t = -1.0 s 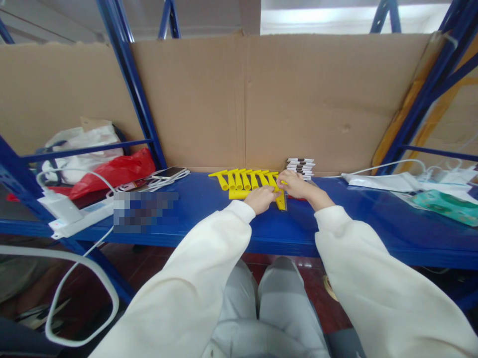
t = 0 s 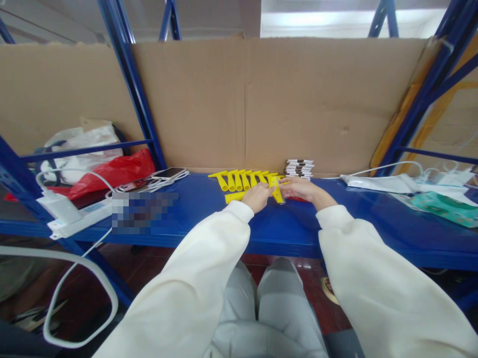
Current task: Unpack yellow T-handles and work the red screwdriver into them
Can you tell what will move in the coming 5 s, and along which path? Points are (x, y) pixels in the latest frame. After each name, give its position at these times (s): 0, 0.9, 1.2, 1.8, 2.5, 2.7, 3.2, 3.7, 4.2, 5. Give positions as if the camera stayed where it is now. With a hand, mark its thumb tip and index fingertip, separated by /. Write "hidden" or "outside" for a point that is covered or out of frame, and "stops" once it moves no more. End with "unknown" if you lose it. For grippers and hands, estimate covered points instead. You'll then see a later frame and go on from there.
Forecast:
left hand: (268, 193)/(273, 190) (264, 190)/(271, 182) (265, 190)/(271, 183) (261, 187)/(270, 177) (269, 185)/(265, 183) (270, 190)/(267, 189) stops
right hand: (274, 188)/(276, 184) (272, 192)/(275, 189) (270, 191)/(273, 190) (283, 179)/(285, 179) (308, 190)/(304, 190) (310, 190)/(307, 190) stops

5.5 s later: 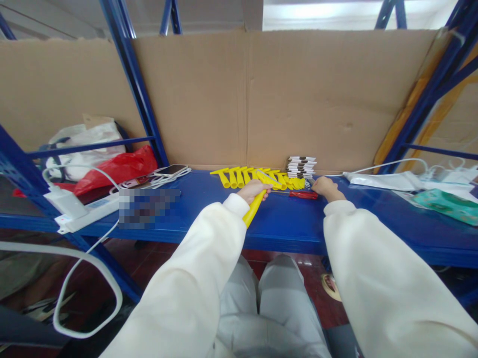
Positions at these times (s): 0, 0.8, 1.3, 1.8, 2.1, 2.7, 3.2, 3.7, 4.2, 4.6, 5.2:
yellow T-handle scraper: (258, 197) (258, 196) (259, 197) (259, 196) (259, 195) (249, 195) (243, 196) stops
red-handled screwdriver: (295, 194) (295, 194) (295, 194) (295, 194) (295, 194) (295, 194) (294, 194) (299, 185) (298, 186) (298, 186) (296, 183)
right hand: (312, 188)/(312, 187) (275, 186)/(276, 188) (276, 185)/(276, 188) (273, 184)/(275, 182) (273, 183)/(275, 182) (292, 193)/(296, 193) (289, 198)/(294, 197) (298, 192)/(302, 190) (295, 192)/(300, 190) (295, 193)/(300, 190) (298, 184)/(295, 183)

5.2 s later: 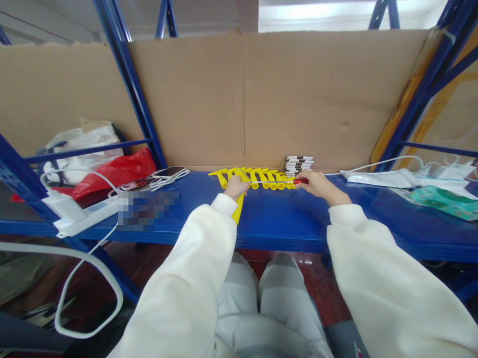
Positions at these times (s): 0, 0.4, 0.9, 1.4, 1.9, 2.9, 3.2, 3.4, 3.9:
right hand: (296, 183)/(294, 182) (293, 187)/(293, 183) (292, 188)/(294, 188) (290, 189)/(294, 190) stops

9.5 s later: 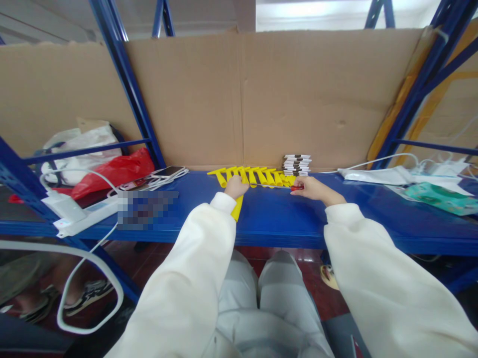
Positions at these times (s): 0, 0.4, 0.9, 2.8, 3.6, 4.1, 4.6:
yellow T-handle scraper: (240, 195) (240, 195) (240, 194) (268, 184) stops
left hand: (246, 185)/(247, 187) (245, 185)/(246, 188) (246, 183)/(247, 185) (263, 189)/(275, 183) stops

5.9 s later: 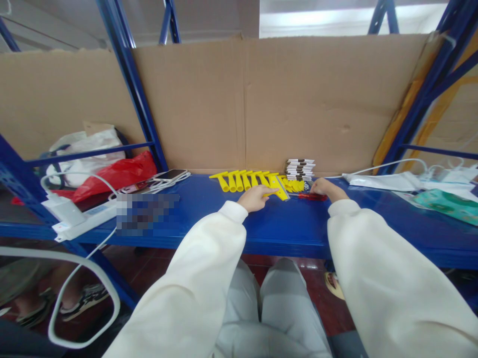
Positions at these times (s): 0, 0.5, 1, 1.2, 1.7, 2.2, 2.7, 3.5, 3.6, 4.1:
yellow T-handle scraper: (274, 191) (274, 191) (273, 191) (273, 191) (270, 190) (269, 189) stops

